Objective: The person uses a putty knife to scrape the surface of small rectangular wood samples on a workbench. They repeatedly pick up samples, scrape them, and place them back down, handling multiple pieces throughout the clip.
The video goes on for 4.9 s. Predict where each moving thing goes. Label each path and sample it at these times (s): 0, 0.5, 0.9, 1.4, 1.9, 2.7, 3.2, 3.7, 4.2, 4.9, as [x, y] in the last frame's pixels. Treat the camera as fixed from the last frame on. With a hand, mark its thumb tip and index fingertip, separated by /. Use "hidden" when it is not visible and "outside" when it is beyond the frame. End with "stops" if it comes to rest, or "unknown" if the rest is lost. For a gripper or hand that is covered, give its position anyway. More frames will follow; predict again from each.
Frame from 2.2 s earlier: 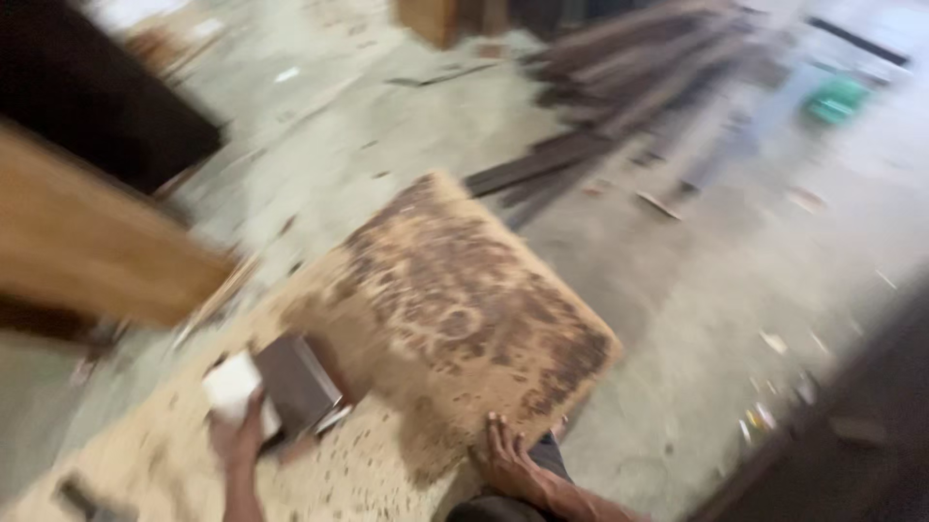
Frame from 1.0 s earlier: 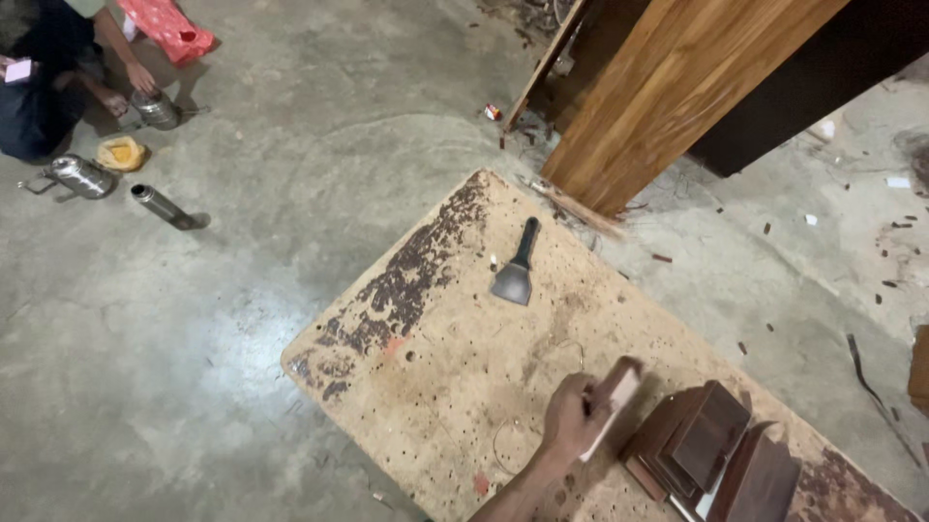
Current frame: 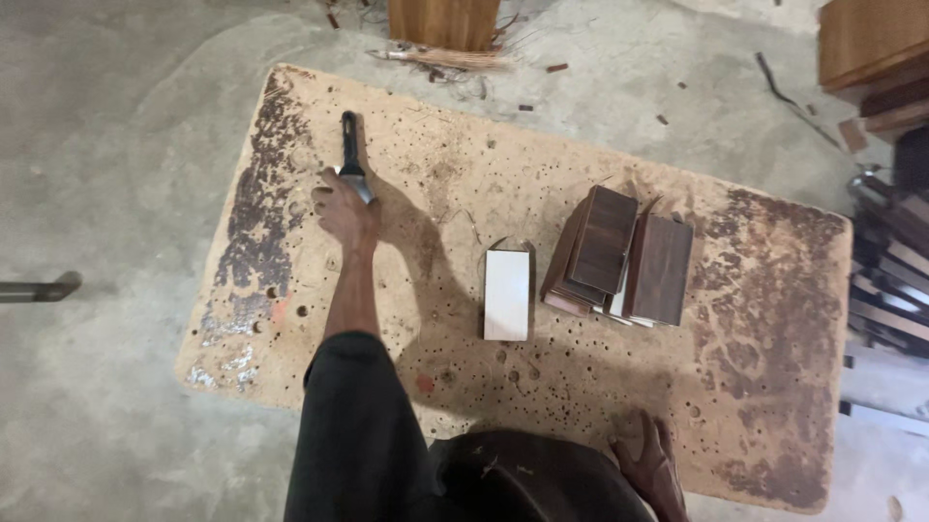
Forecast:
black-handled putty knife: [351, 160] [611, 424] [662, 481] [670, 498] [656, 441] [716, 492] [705, 462] [653, 408] [679, 521] [659, 517]
pale wood-grain sample: [507, 294] [495, 300] [486, 364] [552, 431] [552, 445] [559, 424] [558, 419] [557, 431] [600, 416] [588, 364]
left hand: [379, 197]/[329, 161] [528, 349]/[504, 313] [515, 403]/[491, 343] [580, 422]/[576, 405] [585, 421]/[582, 413] [590, 414]/[599, 390] [605, 415]/[599, 398] [599, 410]/[593, 403] [638, 441]/[635, 386] [571, 419]/[601, 399]
right hand: [604, 431]/[643, 396] [592, 424]/[593, 377] [686, 467]/[641, 431] outside/[681, 505] [658, 486]/[661, 463] outside/[729, 521] [722, 506]/[721, 478] [670, 449]/[657, 424] outside outside/[651, 508]

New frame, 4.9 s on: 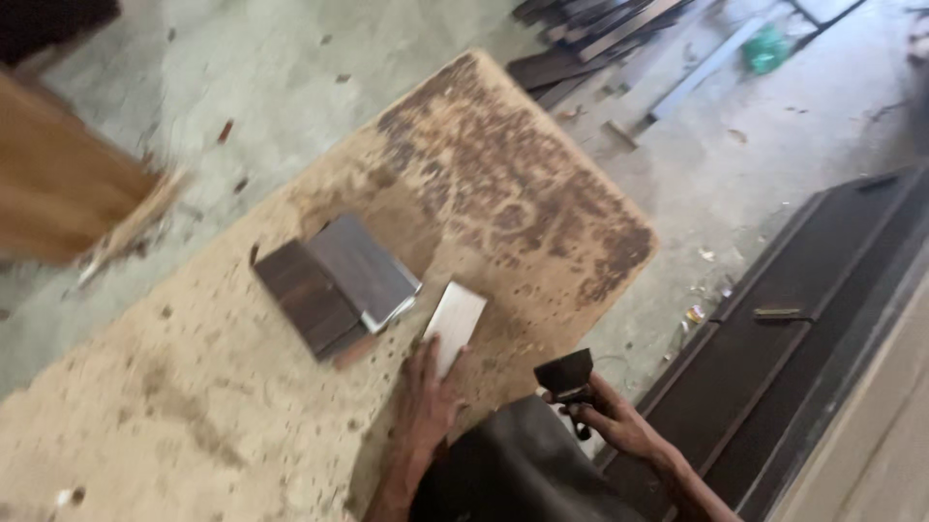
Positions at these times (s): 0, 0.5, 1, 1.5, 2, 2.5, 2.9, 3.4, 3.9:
black-handled putty knife: [569, 389] [616, 235] [540, 224] [523, 227] [585, 283] [656, 314] [594, 301] [560, 269] [543, 250]
pale wood-grain sample: [451, 328] [477, 266] [481, 268] [481, 270] [480, 262] [496, 282] [522, 287] [523, 290] [521, 304]
left hand: [463, 396]/[463, 359] [500, 312]/[485, 276] [501, 315]/[473, 275] [501, 316]/[474, 280] [528, 314]/[522, 306] [490, 246]/[467, 234] [493, 255]/[488, 240] [494, 266]/[491, 248] [505, 277]/[494, 265]
right hand: [578, 406]/[565, 384] [622, 251]/[626, 239] [519, 242]/[526, 242] [498, 241]/[513, 241] [613, 311]/[617, 288] [631, 300]/[639, 266] [547, 313]/[551, 258] [517, 290]/[517, 241] [517, 289]/[496, 245]

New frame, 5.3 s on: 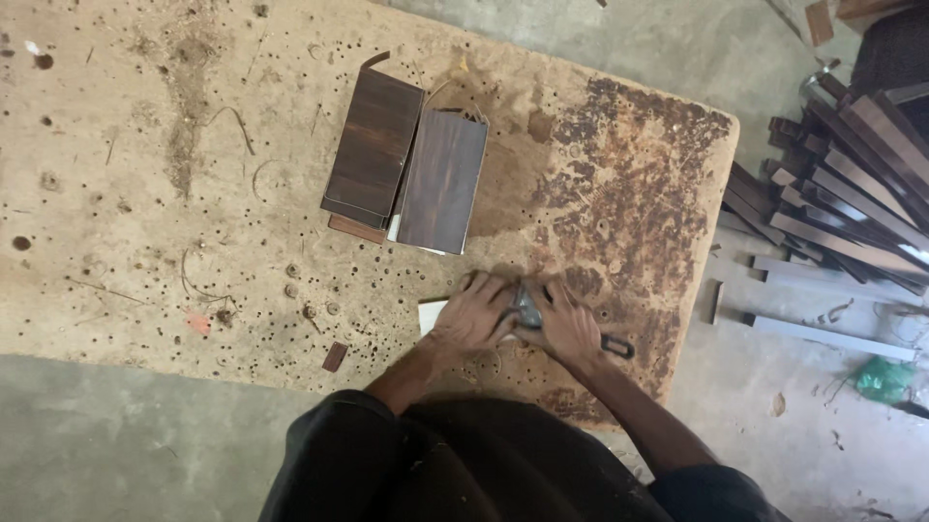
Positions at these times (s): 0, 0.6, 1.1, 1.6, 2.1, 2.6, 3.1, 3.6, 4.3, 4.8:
black-handled putty knife: [563, 323] [558, 350] [557, 378] [556, 282] [685, 342] [596, 262] [554, 325] [690, 419] [554, 366] [562, 346]
pale wood-grain sample: [467, 315] [471, 337] [500, 322] [500, 321] [530, 311] [512, 295] [509, 294] [511, 330] [513, 344] [504, 350]
left hand: [506, 312]/[511, 289] [445, 311]/[436, 291] [500, 284]/[512, 265] [498, 272]/[505, 249] [533, 371]/[546, 326] [522, 353]/[506, 292] [509, 355]/[497, 299] [528, 285]/[522, 267] [510, 301]/[527, 289] [489, 312]/[479, 294]
right hand: [507, 332]/[528, 277] [503, 361]/[518, 303] [504, 362]/[543, 321] [503, 288]/[529, 241] [697, 338]/[695, 333] [555, 283]/[571, 269] [515, 340]/[532, 334] [732, 393]/[741, 375] [510, 344]/[549, 312] [500, 340]/[521, 287]

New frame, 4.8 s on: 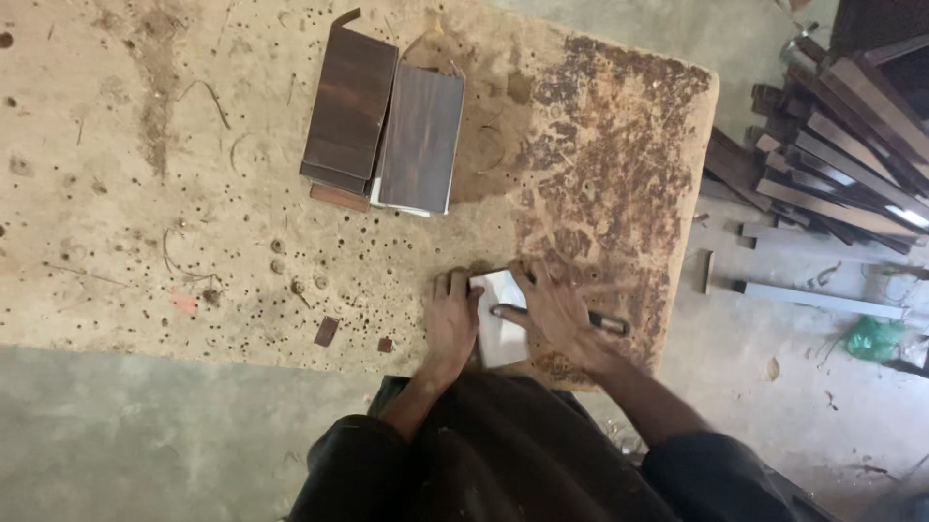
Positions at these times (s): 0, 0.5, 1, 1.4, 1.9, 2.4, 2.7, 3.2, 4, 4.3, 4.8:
black-handled putty knife: [555, 309] [541, 316] [541, 284] [548, 340] [546, 327] [547, 218] [597, 354] [638, 276] [599, 331] [568, 342] [571, 348]
pale wood-grain sample: [498, 318] [455, 301] [437, 298] [469, 309] [491, 294] [492, 289] [499, 282] [578, 260] [583, 254] stops
gray-brown wood sample: [421, 139] [421, 139] [421, 139] [421, 139] [421, 139] [421, 139] [421, 139] [426, 117] [238, 201] [234, 216] [234, 216]
plain white wood sample: hidden hidden hidden hidden hidden hidden hidden hidden [380, 72] [393, 69] [207, 164]
left hand: [480, 281]/[469, 264] [472, 270]/[480, 252] [483, 290]/[482, 271] [435, 278]/[429, 262] [481, 255]/[491, 237] [485, 252]/[484, 223] [510, 313]/[559, 284] [479, 165]/[426, 104] [280, 185]/[221, 150] [398, 135]/[404, 37] [300, 123]/[224, 90]
right hand: [493, 308]/[510, 254] [489, 304]/[513, 260] [486, 308]/[496, 252] [490, 343]/[509, 298] [492, 316]/[523, 277] [529, 216]/[542, 193] [581, 315]/[590, 287] [617, 270]/[648, 245] [577, 301]/[597, 274] [539, 306]/[561, 278] [538, 326]/[561, 291]

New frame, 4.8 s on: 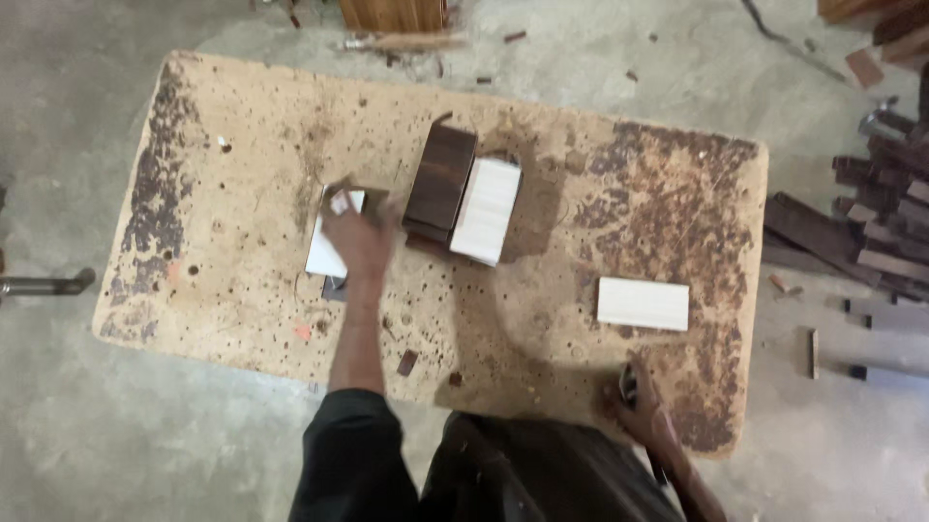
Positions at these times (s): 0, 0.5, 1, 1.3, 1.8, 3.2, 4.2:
black-handled putty knife: [639, 409] [636, 404] [638, 404] [640, 403] [640, 415] [578, 361] [607, 371]
dark brown wood sample: [440, 177] [322, 172] [307, 221] stops
plain white wood sample: [334, 232] [332, 234] [332, 234] [332, 234] [328, 258] [529, 384] [510, 362]
left hand: [403, 199]/[355, 179] [360, 201]/[318, 170] [449, 251]/[444, 224] [425, 236]/[405, 203] [333, 285]/[323, 274] [538, 374]/[534, 355] [530, 337]/[526, 328]
right hand: [603, 383]/[626, 351] [598, 378]/[630, 343] [601, 376]/[633, 348] [603, 375]/[636, 347] [613, 387]/[614, 359] [603, 355]/[598, 358] [630, 391]/[629, 384]

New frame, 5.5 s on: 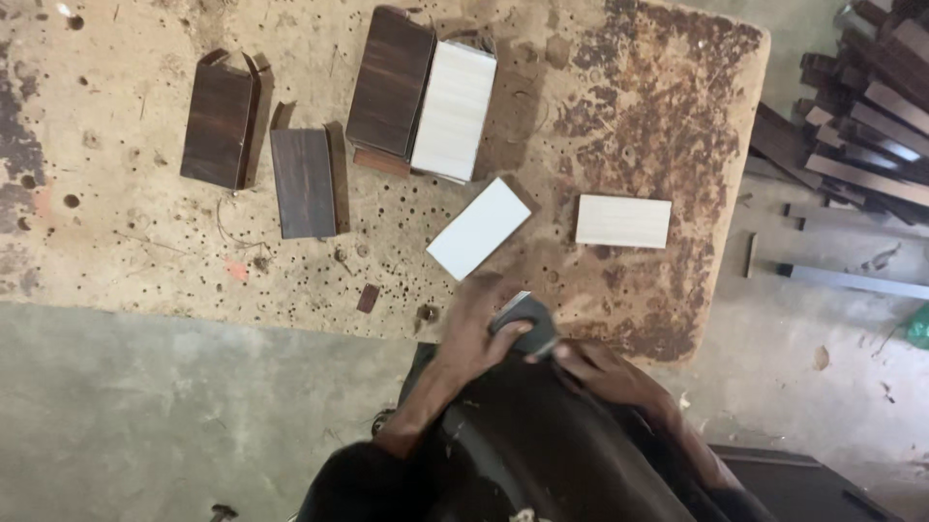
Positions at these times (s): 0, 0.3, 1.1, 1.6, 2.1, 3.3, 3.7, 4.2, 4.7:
black-handled putty knife: [537, 336] [561, 340] [557, 184] [554, 212] [577, 186] [711, 291] [596, 355] [598, 338] [585, 352]
plain white wood sample: [479, 228] [479, 228] [505, 235] [505, 236] [500, 241] [498, 243] [490, 270] [497, 289] [528, 288]
left hand: [516, 312]/[504, 287] [529, 327]/[526, 312] [525, 291]/[505, 249] [517, 291]/[498, 250] [514, 297]/[488, 247] [529, 229]/[524, 193] [583, 307]/[595, 285] [499, 237]/[491, 225] [502, 243]/[504, 225]
right hand: [565, 350]/[547, 360] [539, 338]/[539, 314] [587, 227]/[586, 218] [559, 247]/[555, 223] [543, 216]/[549, 204] [754, 306]/[763, 307] [600, 322]/[601, 319] [570, 339]/[609, 290] [530, 332]/[577, 287]

